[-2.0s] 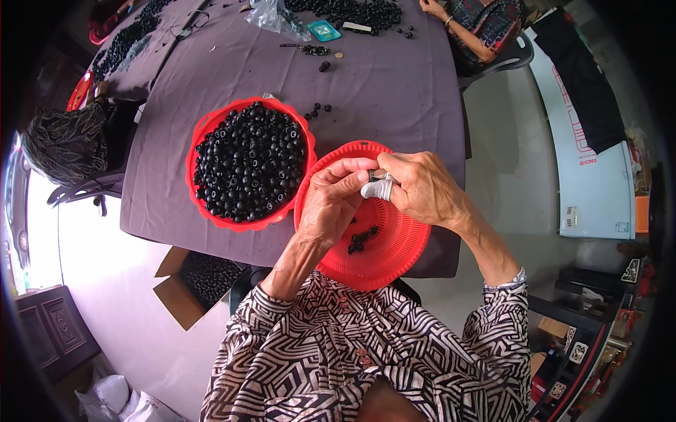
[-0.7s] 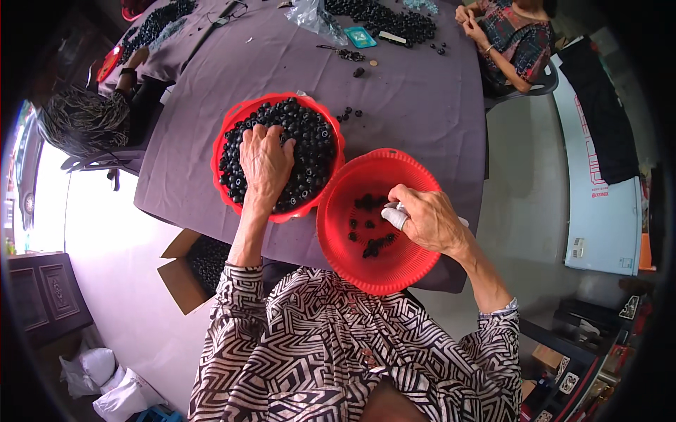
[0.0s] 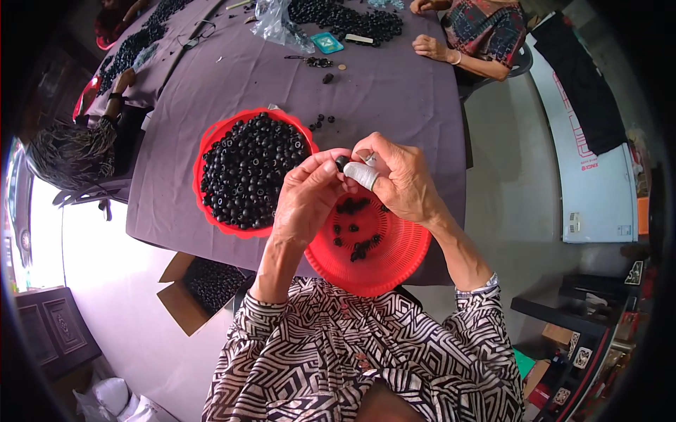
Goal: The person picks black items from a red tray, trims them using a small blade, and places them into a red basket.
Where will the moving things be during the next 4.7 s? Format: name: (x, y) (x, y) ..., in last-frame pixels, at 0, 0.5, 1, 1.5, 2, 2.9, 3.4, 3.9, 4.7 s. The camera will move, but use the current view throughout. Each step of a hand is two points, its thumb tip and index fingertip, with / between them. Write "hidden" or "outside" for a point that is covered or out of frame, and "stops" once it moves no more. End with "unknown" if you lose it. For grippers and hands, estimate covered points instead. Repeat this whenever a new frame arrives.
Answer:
small trimming blade: (370, 159) (382, 167) (380, 172) (379, 177) (378, 181) (382, 184) (385, 191) (377, 198) (386, 182)
black bead: (342, 162) (361, 169) (362, 174) (366, 178) (367, 183) (373, 186) (368, 183) (370, 192) (372, 185)
left hand: (327, 162)/(343, 152) (352, 171)/(361, 154) (355, 176)/(363, 159) (355, 178)/(365, 165) (357, 181)/(366, 169) (363, 185)/(372, 176) (357, 183)/(365, 171) (364, 186)/(360, 182) (358, 180)/(369, 169)
right hand: (353, 167)/(360, 158) (362, 181)/(392, 166) (356, 192)/(392, 172) (368, 185)/(392, 177) (376, 186)/(384, 178) (383, 193)/(388, 183) (375, 209)/(392, 193) (380, 197)/(374, 183) (368, 193)/(395, 186)

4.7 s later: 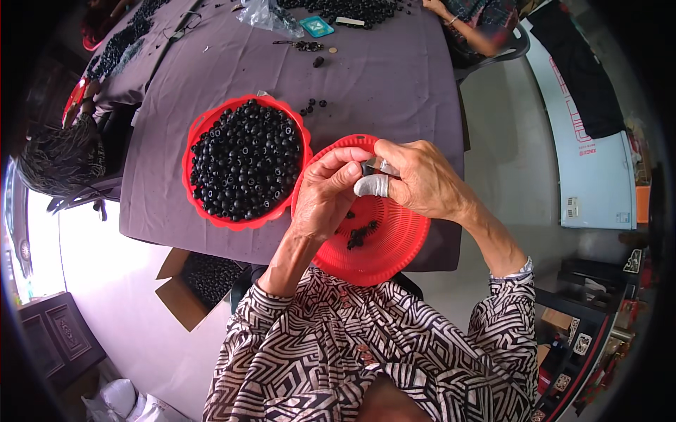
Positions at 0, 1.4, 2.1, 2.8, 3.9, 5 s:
small trimming blade: (381, 166) (382, 167) (377, 176) (365, 201) (368, 157) (373, 159)
left hand: (352, 164)/(363, 152) (353, 165)/(365, 156) (362, 164)/(363, 159) (276, 147)/(270, 136) (343, 160)/(348, 149) (344, 162)/(349, 148)
right hand: (363, 178)/(391, 169) (361, 185)/(388, 166) (380, 176)/(377, 164) (361, 212)/(370, 196) (351, 170)/(374, 153) (355, 180)/(385, 157)

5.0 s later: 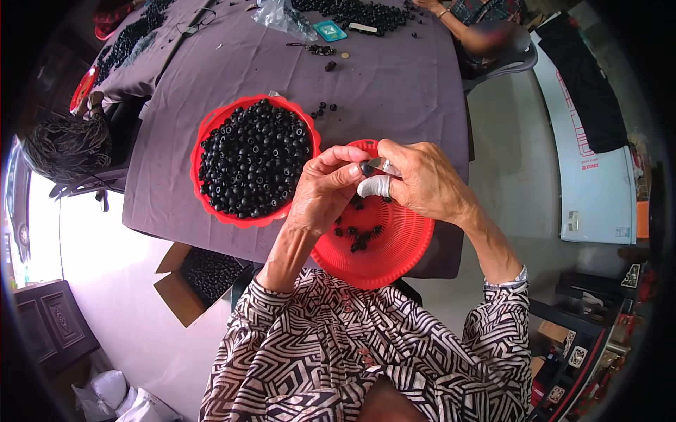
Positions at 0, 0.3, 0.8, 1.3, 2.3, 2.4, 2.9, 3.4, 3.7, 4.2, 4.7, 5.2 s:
small trimming blade: (382, 165) (380, 165) (381, 168) (382, 172) (377, 191) (380, 193) (372, 201) (369, 152) (383, 155) (386, 149) (386, 156) (385, 157)
black bead: (365, 168) (366, 168) (368, 169) (371, 173) (376, 183) (377, 183) hidden hidden hidden hidden hidden hidden
black bead: hidden hidden hidden hidden hidden hidden hidden (337, 157) (351, 148) (356, 148) (368, 157) (369, 160)
left hand: (354, 166)/(360, 152) (355, 166)/(361, 154) (357, 167)/(363, 155) (358, 168)/(369, 158) (370, 177)/(373, 168) (365, 184)/(368, 172) (277, 165)/(280, 153) (321, 156)/(330, 143) (344, 152)/(348, 130) (349, 153)/(353, 133) (357, 158)/(366, 142) (358, 159)/(366, 143)
right hand: (364, 185)/(394, 164) (366, 182)/(391, 165) (369, 180)/(385, 167) (375, 178)/(391, 170) (387, 188)/(373, 170) (386, 191)/(376, 176) (366, 209)/(375, 194) (353, 162)/(360, 151) (367, 157)/(368, 144) (372, 161)/(385, 151) (364, 179)/(401, 160) (365, 176)/(401, 160)

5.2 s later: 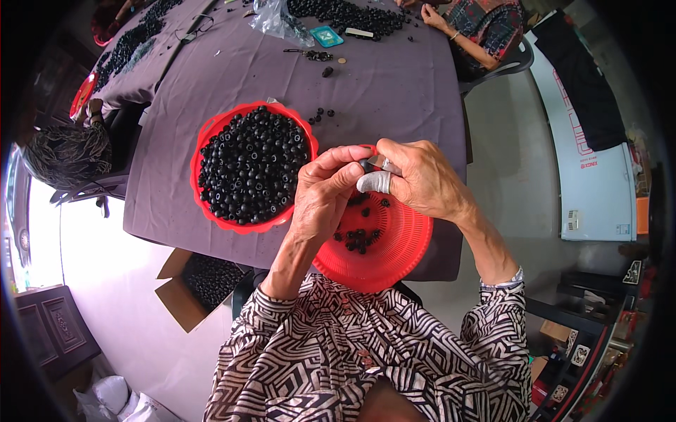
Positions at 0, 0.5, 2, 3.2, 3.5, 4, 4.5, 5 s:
small trimming blade: (381, 162) (380, 166) (377, 184) (368, 154) (377, 160) stops
black bead: hidden hidden hidden (337, 159) (358, 171) (363, 166) stops
left hand: (354, 166)/(362, 149) (356, 166)/(363, 153) (366, 174)/(367, 163) (332, 166)/(331, 145) (348, 176)/(352, 158) (348, 166)/(355, 151) (351, 165)/(357, 153) (352, 164)/(360, 153)
right hand: (362, 182)/(397, 165) (377, 175)/(387, 168) (377, 185)/(378, 172) (350, 171)/(376, 156) (360, 179)/(384, 159) (360, 182)/(393, 161) (368, 176)/(387, 166) (371, 174)/(386, 166)

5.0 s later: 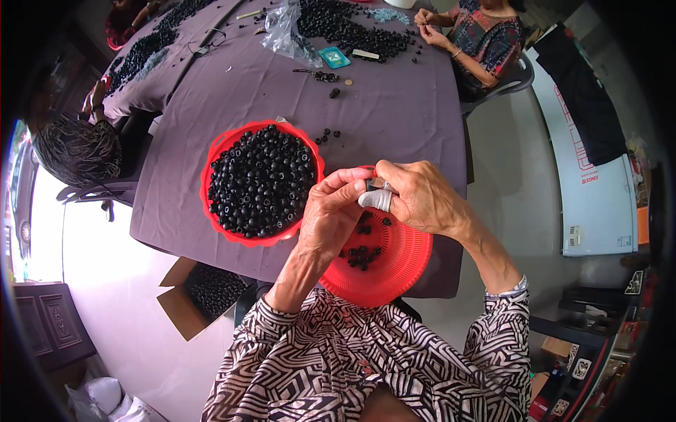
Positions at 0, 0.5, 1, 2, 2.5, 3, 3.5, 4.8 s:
small trimming blade: (380, 184) (381, 189) (376, 209) (361, 175) (377, 169) (383, 174) (381, 178) (377, 193)
black bead: hidden hidden hidden (330, 172) (357, 172) (368, 176) (369, 179) hidden
left hand: (357, 182)/(364, 172) (358, 184)/(366, 174) (366, 194)/(367, 189) (321, 172)/(324, 160) (340, 167)/(350, 157) (352, 172)/(366, 165) (353, 173)/(367, 167) (365, 184)/(369, 177)
right hand: (375, 192)/(389, 184) (374, 196)/(390, 188) (381, 203)/(376, 193) (356, 181)/(365, 178) (369, 176)/(381, 173) (365, 190)/(397, 178) (373, 186)/(388, 179) (378, 195)/(375, 181)

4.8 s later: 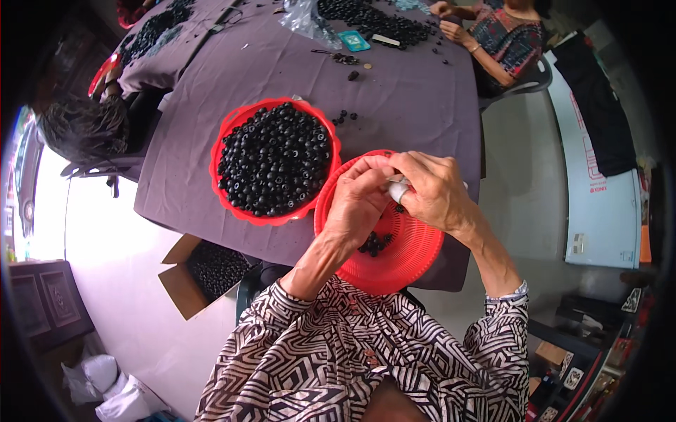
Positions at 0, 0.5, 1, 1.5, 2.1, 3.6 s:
small trimming blade: (395, 178) (395, 196) (383, 177) (392, 155) (395, 166) (389, 203)
black bead: hidden hidden (308, 154) (374, 157) (383, 169) hidden
left hand: (383, 168)/(387, 161) (276, 181)/(277, 170) (299, 155)/(304, 146) (362, 155)/(371, 142) (371, 165)/(379, 152) (289, 175)/(285, 169)
right hand: (395, 180)/(394, 165) (388, 210)/(397, 192) (374, 187)/(382, 180) (377, 166)/(401, 156) (379, 184)/(410, 169) (384, 210)/(389, 196)

